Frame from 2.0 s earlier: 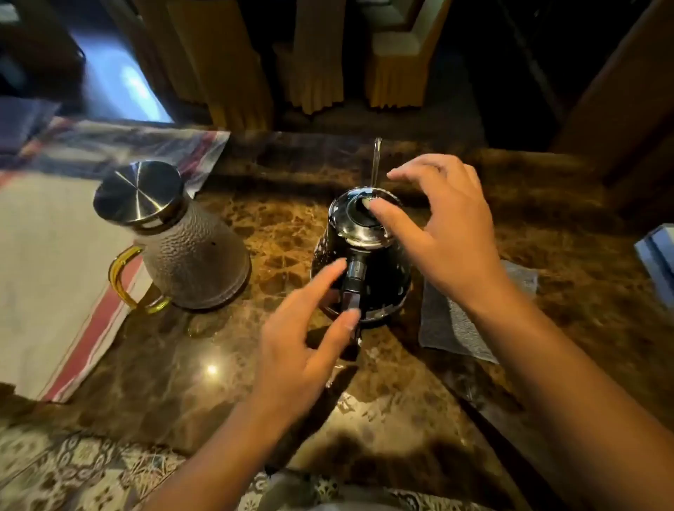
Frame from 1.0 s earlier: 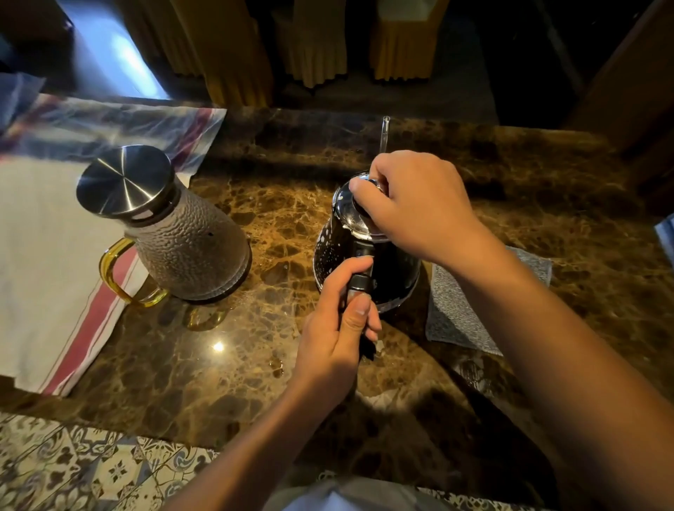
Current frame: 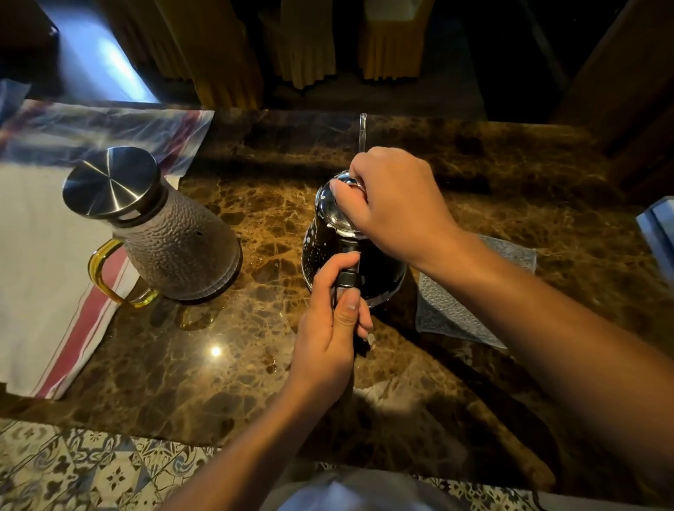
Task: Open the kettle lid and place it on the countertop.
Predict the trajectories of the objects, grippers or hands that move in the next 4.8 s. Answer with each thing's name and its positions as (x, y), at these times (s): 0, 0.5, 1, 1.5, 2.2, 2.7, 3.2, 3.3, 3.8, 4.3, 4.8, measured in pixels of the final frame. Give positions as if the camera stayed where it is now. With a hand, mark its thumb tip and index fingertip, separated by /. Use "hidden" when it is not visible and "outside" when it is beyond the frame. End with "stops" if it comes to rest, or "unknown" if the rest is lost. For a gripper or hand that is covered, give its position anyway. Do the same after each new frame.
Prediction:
steel kettle lid with black knob: (343, 204) (362, 168) (410, 206) (412, 349) (401, 389) stops
flat round steel pitcher lid: (111, 182) (111, 182) (111, 182) (111, 182) (111, 182) (111, 182) (111, 182) (111, 182) (107, 186) (121, 180) (125, 139)
left hand: (359, 292)/(367, 255) (366, 292)/(370, 253) (354, 292)/(358, 253) (349, 294)/(346, 251) (348, 295)/(340, 251) (316, 292)/(320, 268) (85, 263)/(81, 241) (87, 266)/(81, 243) (99, 272)/(105, 239) (79, 273)/(98, 245) (89, 272)/(110, 238)
right hand: (333, 177)/(363, 200) (349, 127)/(377, 162) (422, 197)/(436, 224) (411, 355)/(432, 360) (391, 389)/(413, 385) (431, 266)/(435, 281) (202, 188)/(199, 133) (142, 207)/(129, 130) (54, 214)/(55, 143) (73, 215)/(101, 151) (69, 153)/(96, 110)

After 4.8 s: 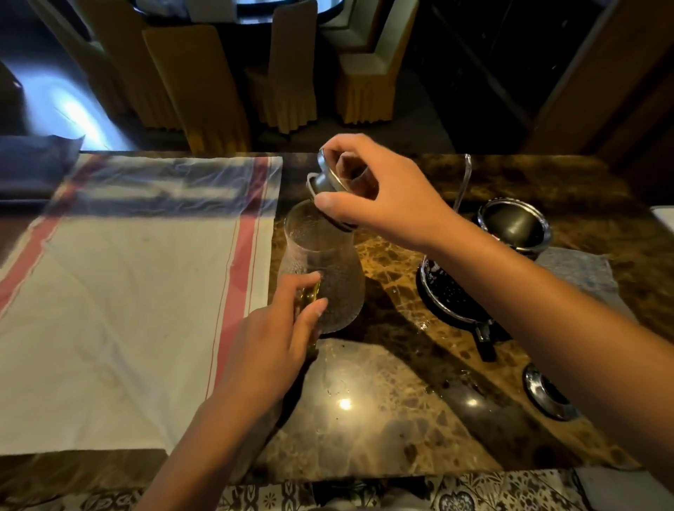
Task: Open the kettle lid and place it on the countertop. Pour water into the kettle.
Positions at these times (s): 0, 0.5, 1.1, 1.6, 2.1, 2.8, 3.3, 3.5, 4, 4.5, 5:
flat round steel pitcher lid: (342, 184) (449, 237) (425, 378) (417, 388) (424, 387) stops
textured glass pitcher with yellow handle: (322, 269) (322, 269) (322, 269) (322, 269) (322, 269) (322, 269) (321, 263) (324, 265) (357, 223) (380, 238) (401, 234)
left hand: (320, 307)/(317, 274) (322, 306)/(315, 276) (321, 303)/(318, 276) (318, 301)/(317, 276) (319, 301)/(317, 276) (321, 300)/(322, 276) (314, 297)/(320, 299) (306, 280)/(338, 295) (350, 177)/(347, 217) (441, 182)/(391, 197) (496, 175)/(441, 179)
right hand: (318, 198)/(324, 160) (425, 275)/(423, 191) (404, 416)/(407, 329) (396, 419)/(402, 340) (419, 377)/(426, 338) (526, 270)/(508, 293) (526, 269)/(511, 301) (525, 268)/(514, 298) (535, 266)/(513, 304) (536, 268)/(514, 299) (536, 267)/(519, 304)

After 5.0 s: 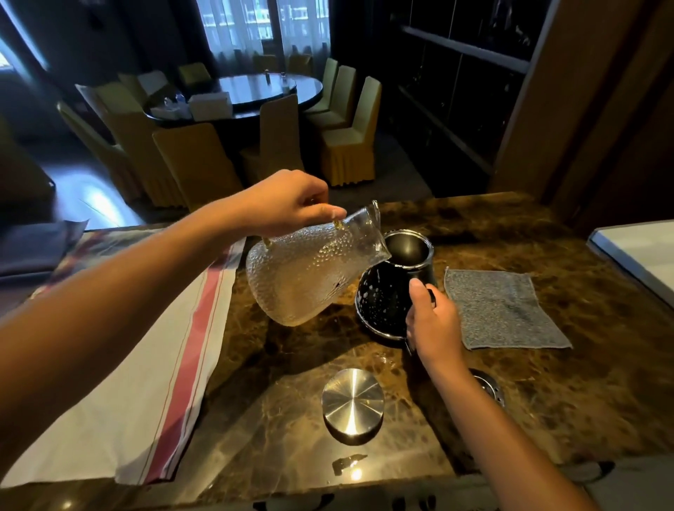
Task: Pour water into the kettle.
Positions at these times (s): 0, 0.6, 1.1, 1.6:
left hand: (347, 212)/(316, 219) (358, 217)/(323, 231) (363, 212)/(326, 217) (364, 208)/(336, 216)

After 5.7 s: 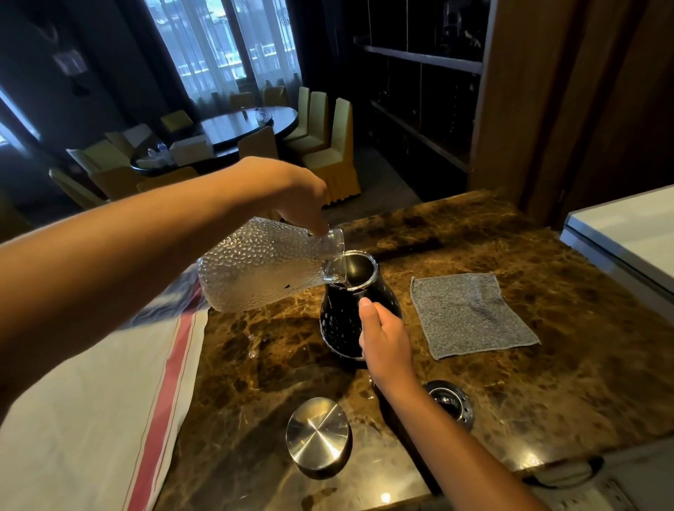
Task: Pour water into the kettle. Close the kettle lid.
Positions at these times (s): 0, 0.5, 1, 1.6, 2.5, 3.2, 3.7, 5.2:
flat round steel pitcher lid: (317, 433) (317, 433) (317, 433) (317, 433) (317, 433) (305, 411) (174, 302) (195, 305)
textured glass pitcher with yellow handle: hidden hidden (276, 256) (273, 263) (223, 325) (210, 358) (233, 351) (233, 351)
right hand: (362, 300)/(368, 334) (362, 301)/(367, 335) (363, 301)/(368, 335) (363, 301)/(368, 334) (322, 376)/(321, 356) (276, 440)/(273, 381) (138, 333)/(144, 276) (193, 351)/(180, 322)

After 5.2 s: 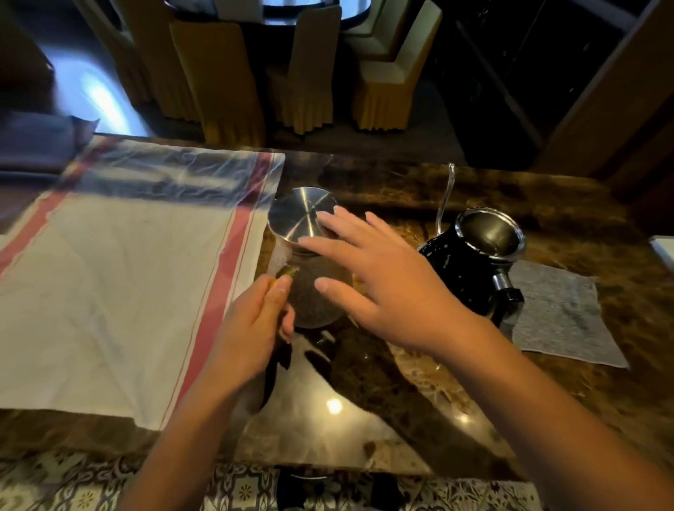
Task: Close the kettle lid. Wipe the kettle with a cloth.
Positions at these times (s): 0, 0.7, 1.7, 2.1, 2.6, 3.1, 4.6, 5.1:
steel kettle lid with black knob: (530, 402) (530, 402) (576, 267) (504, 240) (490, 241) (485, 239) (522, 241) (522, 241)
small grey cloth: (560, 313) (560, 313) (560, 313) (560, 313) (560, 313) (560, 313) (574, 314) (592, 277)
left hand: (284, 281)/(296, 308) (472, 317)/(444, 294) (504, 319)/(504, 329) (513, 300)/(498, 327) (521, 301)/(497, 331) (511, 299)/(498, 330) (540, 243)/(516, 196) (515, 225)/(506, 213)
right hand: (318, 276)/(301, 233) (551, 390)/(547, 364) (597, 266)/(596, 271) (514, 210)/(515, 228) (485, 215)/(483, 226) (494, 211)/(477, 223) (521, 299)/(533, 270) (582, 253)/(568, 249)

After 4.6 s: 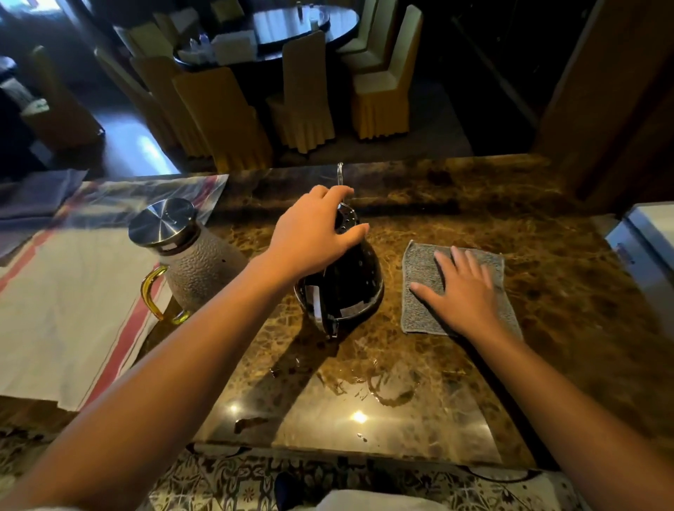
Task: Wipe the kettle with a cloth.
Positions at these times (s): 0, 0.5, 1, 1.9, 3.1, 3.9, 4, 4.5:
small grey cloth: (457, 292) (431, 250) (372, 251) (370, 260) (367, 288) stops
left hand: (368, 222)/(352, 182) (345, 209)/(346, 199) (345, 208)/(338, 188) (344, 207)/(338, 184) (342, 207)/(344, 197) (343, 207)/(344, 202) stops
right hand: (412, 281)/(436, 253) (439, 228)/(432, 227) (381, 243)/(374, 234) (365, 258)/(367, 229) (351, 290)/(378, 251) (367, 271)/(379, 253) (358, 273)/(379, 256) (370, 279)/(384, 259)

